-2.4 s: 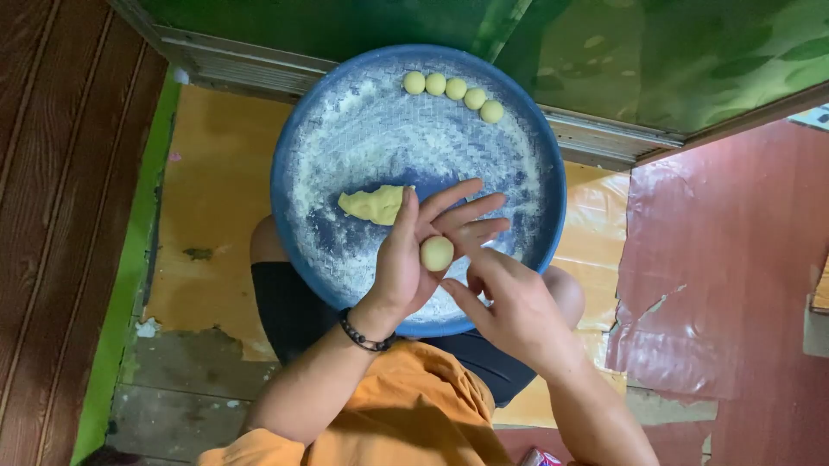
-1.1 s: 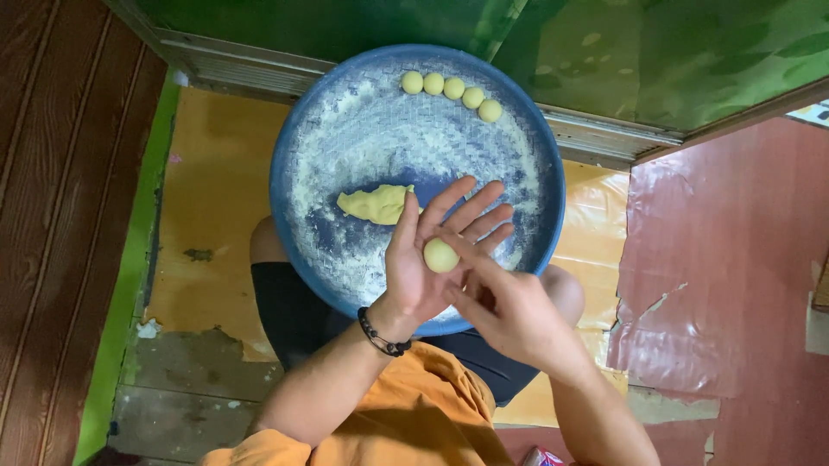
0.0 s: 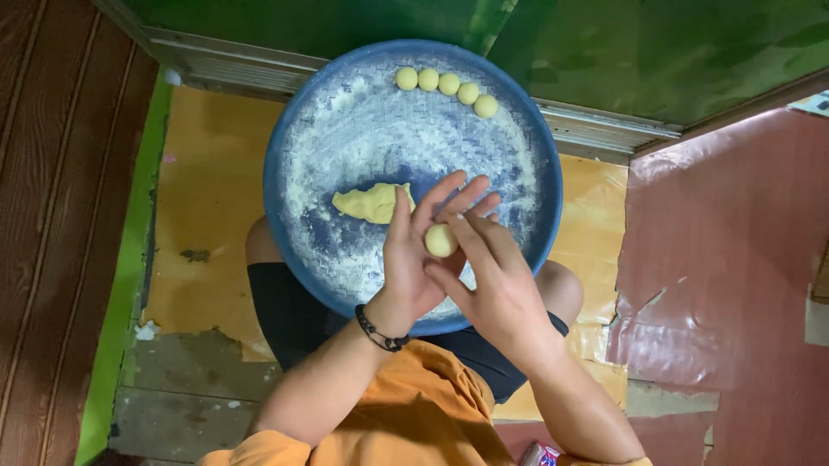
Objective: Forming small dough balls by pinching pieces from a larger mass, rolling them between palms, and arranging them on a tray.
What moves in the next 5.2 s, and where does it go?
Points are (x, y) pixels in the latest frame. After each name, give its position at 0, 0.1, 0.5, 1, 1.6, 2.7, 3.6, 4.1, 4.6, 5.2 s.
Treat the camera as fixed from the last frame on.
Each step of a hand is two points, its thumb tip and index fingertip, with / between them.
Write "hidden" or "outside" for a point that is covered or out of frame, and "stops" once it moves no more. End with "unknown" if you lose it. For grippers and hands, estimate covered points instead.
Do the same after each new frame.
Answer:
yellow dough ball: (440, 239) (442, 241) (441, 244) (442, 247) (440, 247) (436, 253) hidden hidden (431, 248) (415, 226)
left hand: (397, 187)/(462, 172) (404, 187)/(466, 174) (404, 186)/(472, 175) (414, 185)/(478, 177) (410, 191)/(467, 187) (419, 192)/(472, 182) (431, 227)/(486, 198) (428, 243)/(430, 218) (409, 196)/(450, 174) (404, 201)/(426, 193)
right hand: (430, 259)/(450, 213) (437, 254)/(446, 213) (432, 258)/(440, 215) (442, 263)/(448, 211) (437, 262)/(442, 210) (435, 266)/(430, 218) (422, 282)/(425, 207) (436, 262)/(415, 212) (424, 262)/(420, 239) (444, 226)/(434, 197)

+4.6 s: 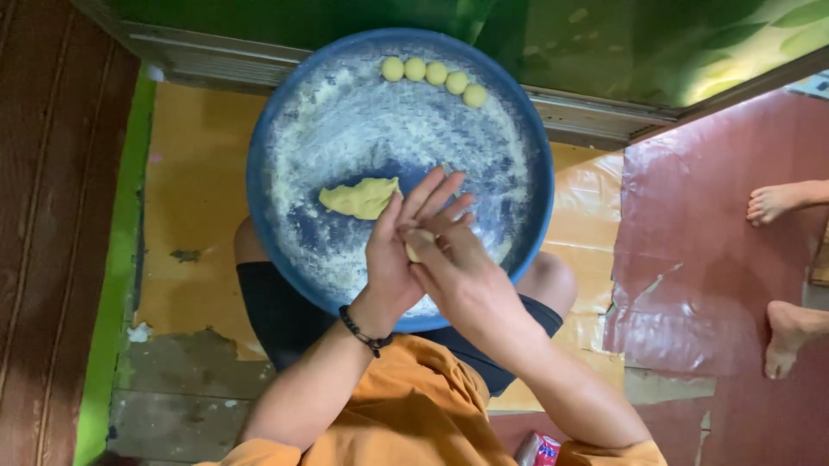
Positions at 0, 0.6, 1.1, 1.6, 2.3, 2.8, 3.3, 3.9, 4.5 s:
yellow dough ball: (417, 245) (409, 222) (414, 227) (486, 111) (500, 110) stops
metal fork: (438, 181) (438, 181) (438, 181) (438, 181) (422, 202) (436, 276) (439, 332) (422, 291) (400, 245)
left hand: (396, 192)/(439, 167) (395, 196)/(417, 187) (395, 196)/(437, 182) (384, 267)/(403, 258) (386, 263)/(402, 253) (422, 308)/(434, 299) (423, 329)/(414, 308) (412, 232)/(400, 182) (415, 205)/(398, 192)
right hand: (412, 258)/(407, 235) (433, 221)/(422, 191) (414, 233)/(409, 206) (489, 119)/(489, 100) (452, 206)/(453, 175) (468, 229)/(469, 209) (456, 263)/(463, 237) (436, 265)/(439, 225) (426, 257)/(423, 215)

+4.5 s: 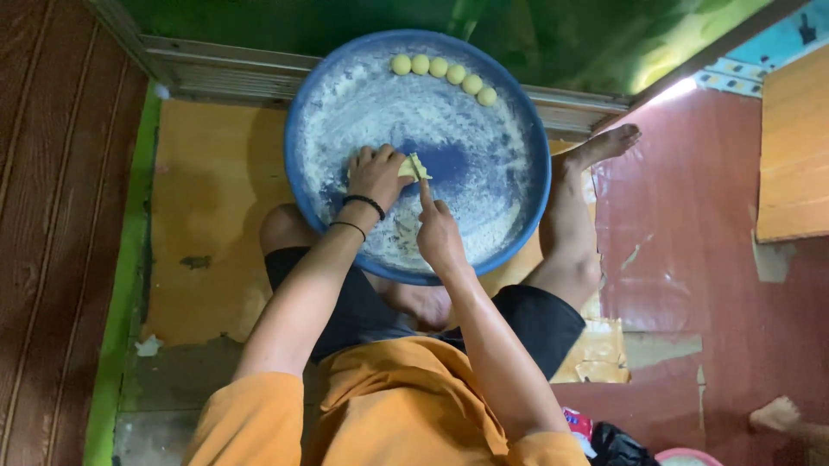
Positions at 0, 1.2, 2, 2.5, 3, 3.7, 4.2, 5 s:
metal fork: (418, 172) (447, 89) (471, 56) stops
yellow dough piece: hidden (412, 168) (445, 168) (439, 178) (427, 182) (385, 167) (389, 172) (395, 179)
left hand: (416, 173)/(397, 163) (404, 172)/(388, 157) (399, 171)/(394, 148) (435, 181)/(437, 161) (418, 177)/(421, 163) (392, 165)/(391, 156) (345, 133)/(372, 162) (400, 160)/(407, 163)
right hand: (430, 219)/(424, 180) (484, 217)/(458, 180) (441, 179)/(447, 152) (438, 185)/(446, 172) (446, 187)/(440, 172) (486, 168)/(463, 193) (419, 193)/(415, 167) (409, 181)/(411, 166)

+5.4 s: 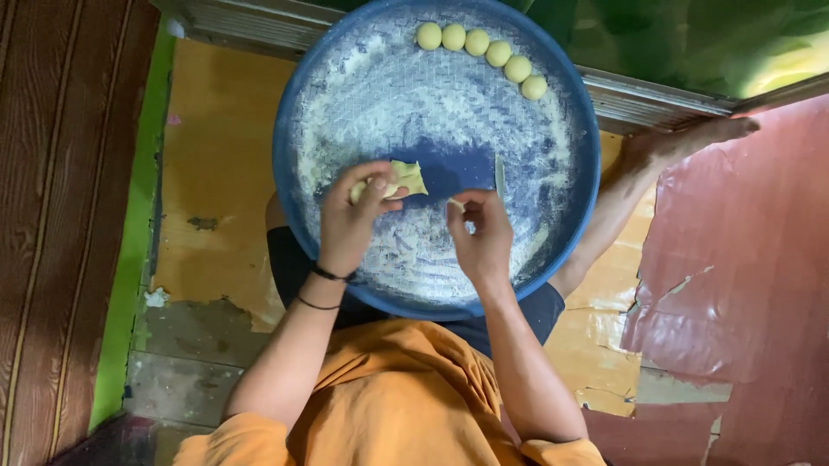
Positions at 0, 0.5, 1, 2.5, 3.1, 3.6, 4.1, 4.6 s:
yellow dough piece: (369, 192) (398, 217) hidden hidden hidden hidden hidden hidden
tiny dough scrap: (456, 205) (433, 179) stops
left hand: (387, 182)/(390, 170) (390, 179)/(418, 185) (356, 167)/(413, 133) (395, 148)/(442, 129) (514, 245)/(530, 202) (469, 189)/(493, 146) (433, 179)/(483, 124) (531, 282)/(548, 226)
right hand: (450, 208)/(453, 198) (451, 205)/(449, 170) (369, 286)/(382, 179) (404, 279)/(417, 166) (565, 162)/(539, 130) (474, 232)/(468, 119) (446, 222)/(502, 154) (584, 170)/(543, 134)

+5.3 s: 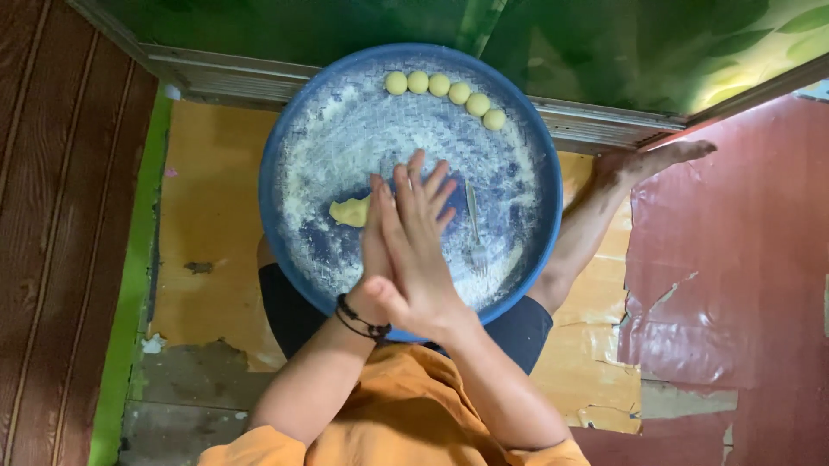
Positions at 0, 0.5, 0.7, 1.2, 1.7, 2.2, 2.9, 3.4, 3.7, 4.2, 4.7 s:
yellow dough piece: hidden hidden (469, 251) (463, 249) (457, 248) (451, 246) (445, 240) (442, 235) (440, 232) (446, 237) (451, 241)
left hand: (370, 181)/(423, 152) (443, 251)/(464, 191) (474, 262)/(492, 212) (420, 220)/(445, 191) (369, 213)/(416, 159) (441, 259)/(468, 226) (323, 179)/(372, 135) (471, 267)/(479, 197) (436, 199)/(453, 205) (338, 175)/(386, 136) (466, 249)/(465, 202)
right hand: (378, 291)/(390, 189) (481, 199)/(499, 143) (540, 183)/(527, 148) (427, 258)/(412, 164) (425, 262)/(440, 175) (506, 193)/(498, 145) (357, 326)/(384, 211) (516, 180)/(524, 132) (525, 189)/(506, 148) (380, 297)/(396, 194) (505, 166)/(513, 131)

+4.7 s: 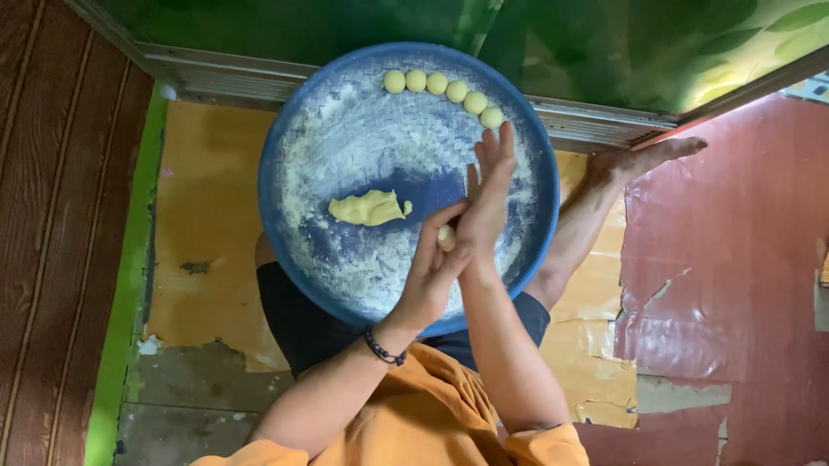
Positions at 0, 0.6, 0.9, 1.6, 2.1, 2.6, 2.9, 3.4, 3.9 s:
yellow dough piece: (447, 237) (446, 229) (446, 230) (445, 210) (440, 234) (440, 243) (438, 239) (439, 234) (442, 215)
left hand: (462, 244)/(461, 198) (440, 234)/(443, 214) (429, 236)/(431, 221) (435, 235)/(434, 210) (443, 245)/(444, 219) (426, 251)/(434, 232) (423, 240)/(430, 223) (406, 241)/(412, 225) (438, 240)/(435, 213)
right hand: (501, 160)/(508, 125) (450, 235)/(448, 219) (465, 235)/(463, 222) (446, 231)/(458, 215) (456, 246)/(454, 225) (461, 249)/(453, 232) (469, 247)/(461, 237) (473, 239)/(473, 227) (448, 238)/(459, 228)

